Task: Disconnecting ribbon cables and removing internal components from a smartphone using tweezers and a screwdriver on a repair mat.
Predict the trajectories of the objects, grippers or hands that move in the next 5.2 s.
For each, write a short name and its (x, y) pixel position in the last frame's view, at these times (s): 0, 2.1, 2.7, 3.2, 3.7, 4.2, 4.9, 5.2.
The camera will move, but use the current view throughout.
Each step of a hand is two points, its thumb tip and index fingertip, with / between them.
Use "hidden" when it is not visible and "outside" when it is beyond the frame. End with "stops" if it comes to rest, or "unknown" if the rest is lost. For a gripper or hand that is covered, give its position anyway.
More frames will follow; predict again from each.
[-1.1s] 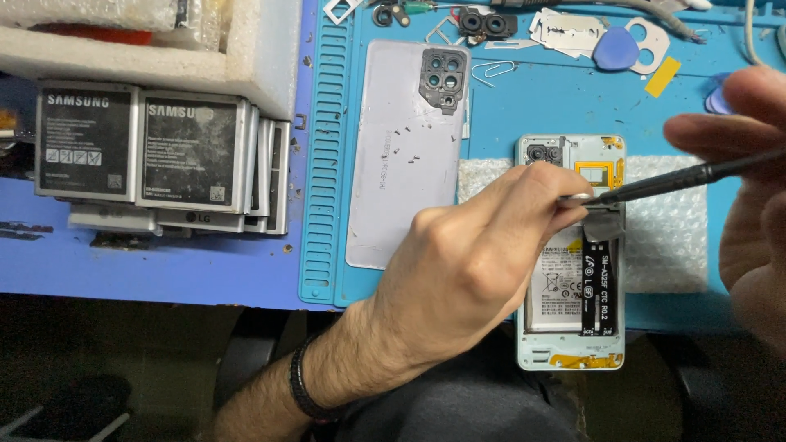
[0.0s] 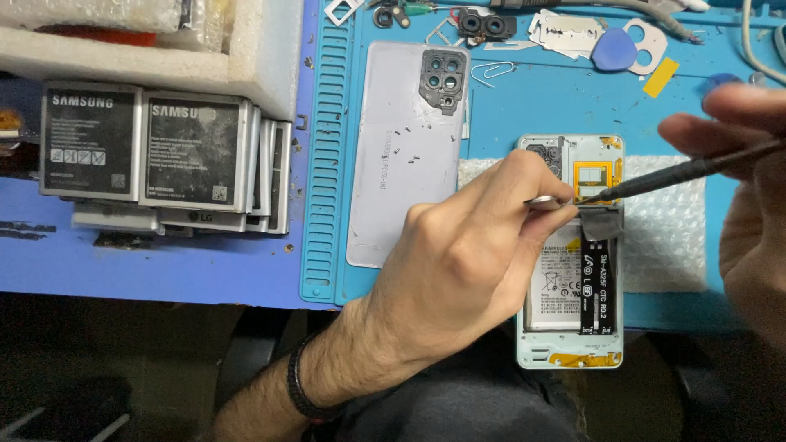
dark precision screwdriver: (688, 171) (726, 162) (650, 207) (669, 183) (471, 159) (722, 130) (649, 191) (633, 192)
black metal tweezers: (549, 203) (532, 309) (521, 294) (561, 287) (573, 340) (443, 177) (492, 196) (495, 199)
left hand: (560, 204)/(553, 203) (536, 242)/(532, 287) (560, 262)/(539, 265) (593, 322)/(579, 308) (595, 333)/(566, 377) (481, 199)/(483, 166) (507, 210)/(504, 194) (510, 212)/(510, 200)
right hand: (785, 148)/(728, 121) outside/(745, 107) (602, 198)/(585, 158) (606, 162)/(587, 127) (487, 128)/(419, 136) outside/(709, 98) (650, 194)/(719, 160) (585, 219)/(681, 141)

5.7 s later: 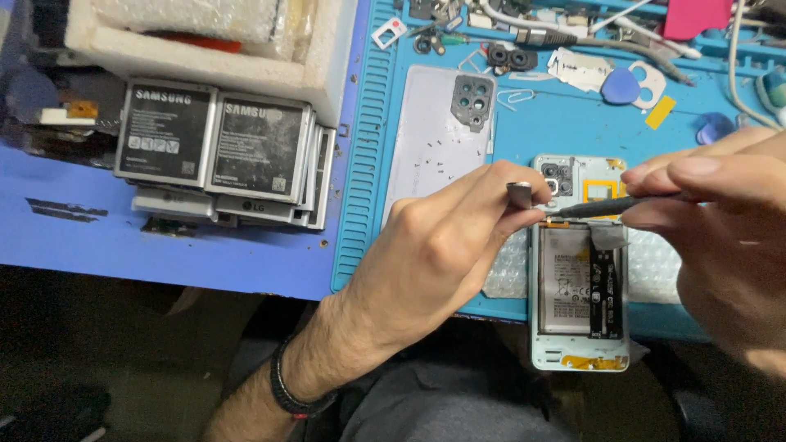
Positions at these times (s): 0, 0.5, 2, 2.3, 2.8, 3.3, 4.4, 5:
dark precision screwdriver: (632, 205) (620, 192) (629, 192) (619, 189) (615, 202) (637, 196) (630, 193) (630, 190)
black metal tweezers: (523, 198) (519, 200) (516, 199) (523, 204) (531, 211) (512, 225) (505, 268) (513, 252)
left hand: (536, 214)/(539, 197) (542, 216)/(546, 196) (536, 212)/(541, 191) (541, 219)/(547, 190) (543, 220)/(551, 199) (540, 225)/(527, 216) (515, 241)/(499, 273) (502, 242)/(489, 276)
right hand: (630, 204)/(690, 166) (665, 178)/(656, 129) (687, 197)/(685, 141) (690, 186)/(685, 134) (656, 184)/(682, 151) (725, 202)/(698, 146) (695, 176)/(709, 129) (696, 170)/(706, 132)

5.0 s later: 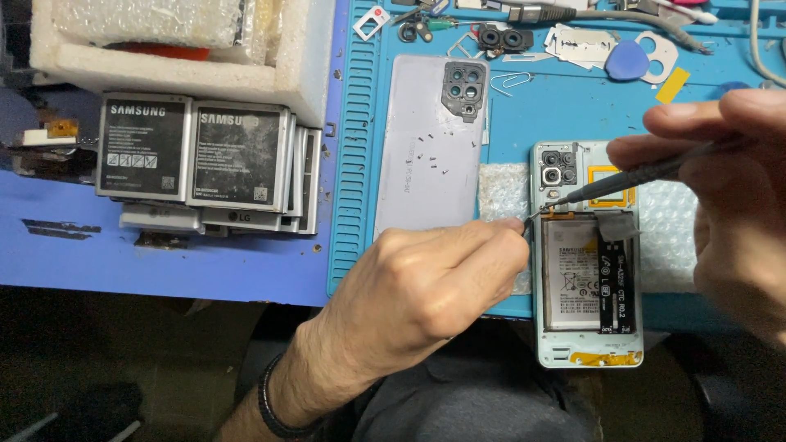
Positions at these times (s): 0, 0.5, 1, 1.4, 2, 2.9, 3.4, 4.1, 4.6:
dark precision screwdriver: (641, 174) hidden hidden hidden (509, 193) (688, 109) (670, 158) (631, 149) (629, 151)
black metal tweezers: (510, 252) (515, 245) (519, 236) (517, 249) (492, 293) (472, 221) (513, 155) (525, 159) (526, 159)
left hand: (499, 241)/(484, 279) (499, 243)/(490, 277) (502, 247)/(484, 281) (491, 266)/(477, 307) (471, 297)/(470, 333) (520, 229)/(494, 191) (547, 179)/(532, 160) stops

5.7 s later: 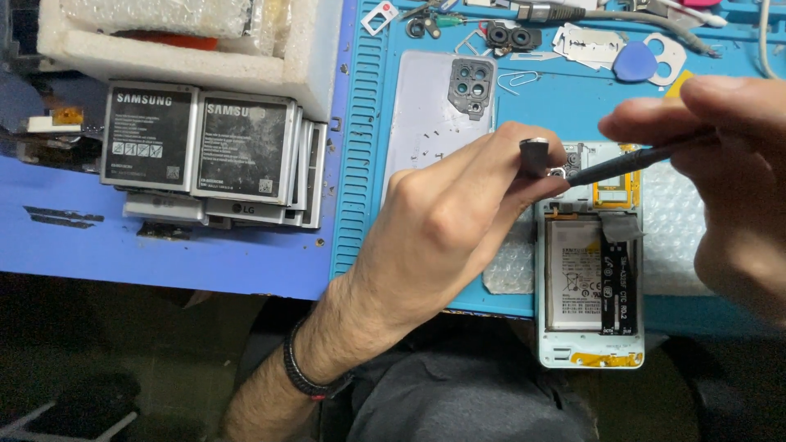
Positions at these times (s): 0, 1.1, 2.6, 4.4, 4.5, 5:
dark precision screwdriver: (641, 158) (640, 166) (515, 357) outside (735, 171) (685, 138)
black metal tweezers: (537, 161) (542, 162) (499, 224) (509, 238) (508, 242) (516, 237)
left hand: (555, 180)/(550, 160) (558, 182)/(550, 161) (543, 192)/(520, 213) (553, 204)/(526, 231) (556, 205)/(527, 231) (548, 205)/(527, 228)
right hand: (698, 135)/(695, 88) (705, 155)/(705, 88) (654, 325)/(620, 270) outside outside/(755, 113) (662, 136)/(723, 105)

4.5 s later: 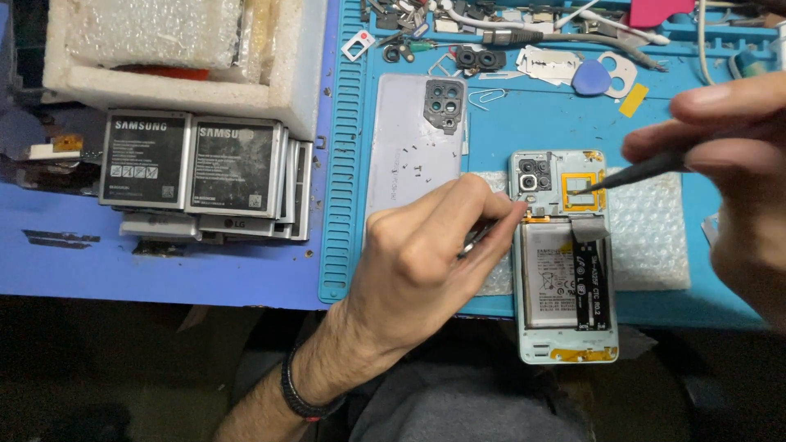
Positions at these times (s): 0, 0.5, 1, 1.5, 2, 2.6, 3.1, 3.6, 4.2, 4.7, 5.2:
dark precision screwdriver: (657, 165) (598, 136) (603, 136) (582, 140) (581, 130) (632, 129) (599, 138) (586, 144) (642, 154) (652, 141) (604, 131)
black metal tweezers: (476, 238) (483, 233) (482, 235) (480, 233) (471, 256) (471, 245) (489, 176) (494, 179) (498, 183) (494, 183) (488, 182)
left hand: (517, 203)/(492, 228) (510, 203)/(491, 225) (510, 201)/(492, 223) (508, 200)/(487, 226) (501, 214)/(468, 252) (504, 210)/(489, 229) (520, 193)/(508, 131) (519, 191)/(508, 167) (526, 195)/(511, 178) (525, 193)/(507, 179) (521, 190)/(503, 177)
right hand: (740, 138)/(694, 117) (612, 140)/(655, 110) (605, 132)/(628, 122) (634, 120)/(665, 65) (652, 115)/(654, 55) (740, 83)/(699, 53) (652, 114)/(681, 68) (645, 136)/(660, 103) (598, 156)/(614, 117) (600, 164)/(615, 122) (643, 135)/(647, 76)

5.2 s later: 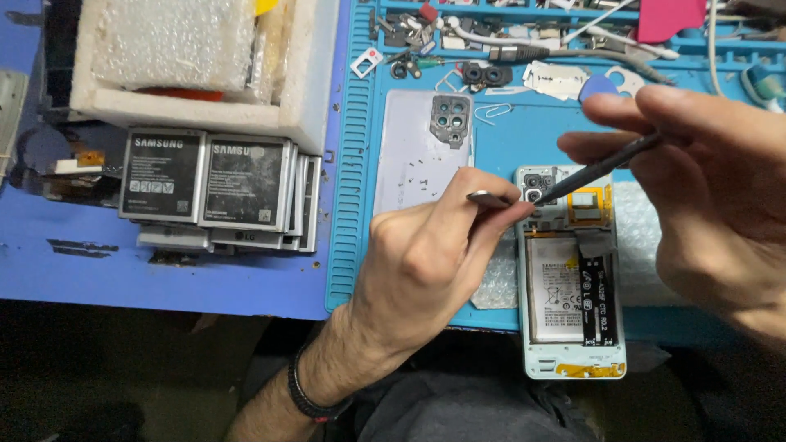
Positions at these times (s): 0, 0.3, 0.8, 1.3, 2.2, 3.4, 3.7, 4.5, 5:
dark precision screwdriver: (602, 167) (604, 166) (599, 180) (605, 166) hidden (701, 89) (648, 128) (623, 136) (585, 142)
black metal tweezers: (493, 201) (490, 202) (476, 237) (493, 271) (483, 269) (464, 234) (464, 191) (493, 179) (498, 177)
left hand: (525, 209)/(508, 197) (524, 208)/(505, 197) (512, 217)/(481, 230) (513, 244)/(501, 258) (517, 246)/(487, 265) (513, 225)/(476, 193) (507, 197)/(484, 167) (524, 185)/(498, 177) (527, 184)/(502, 174)
right hand: (649, 156)/(652, 98) (653, 155)/(656, 97) (649, 160)/(673, 105) (681, 155)/(662, 98) (630, 172)/(617, 130) (669, 92)/(649, 21) (658, 93)/(689, 60) (620, 121)/(692, 69) (562, 172)/(633, 90)

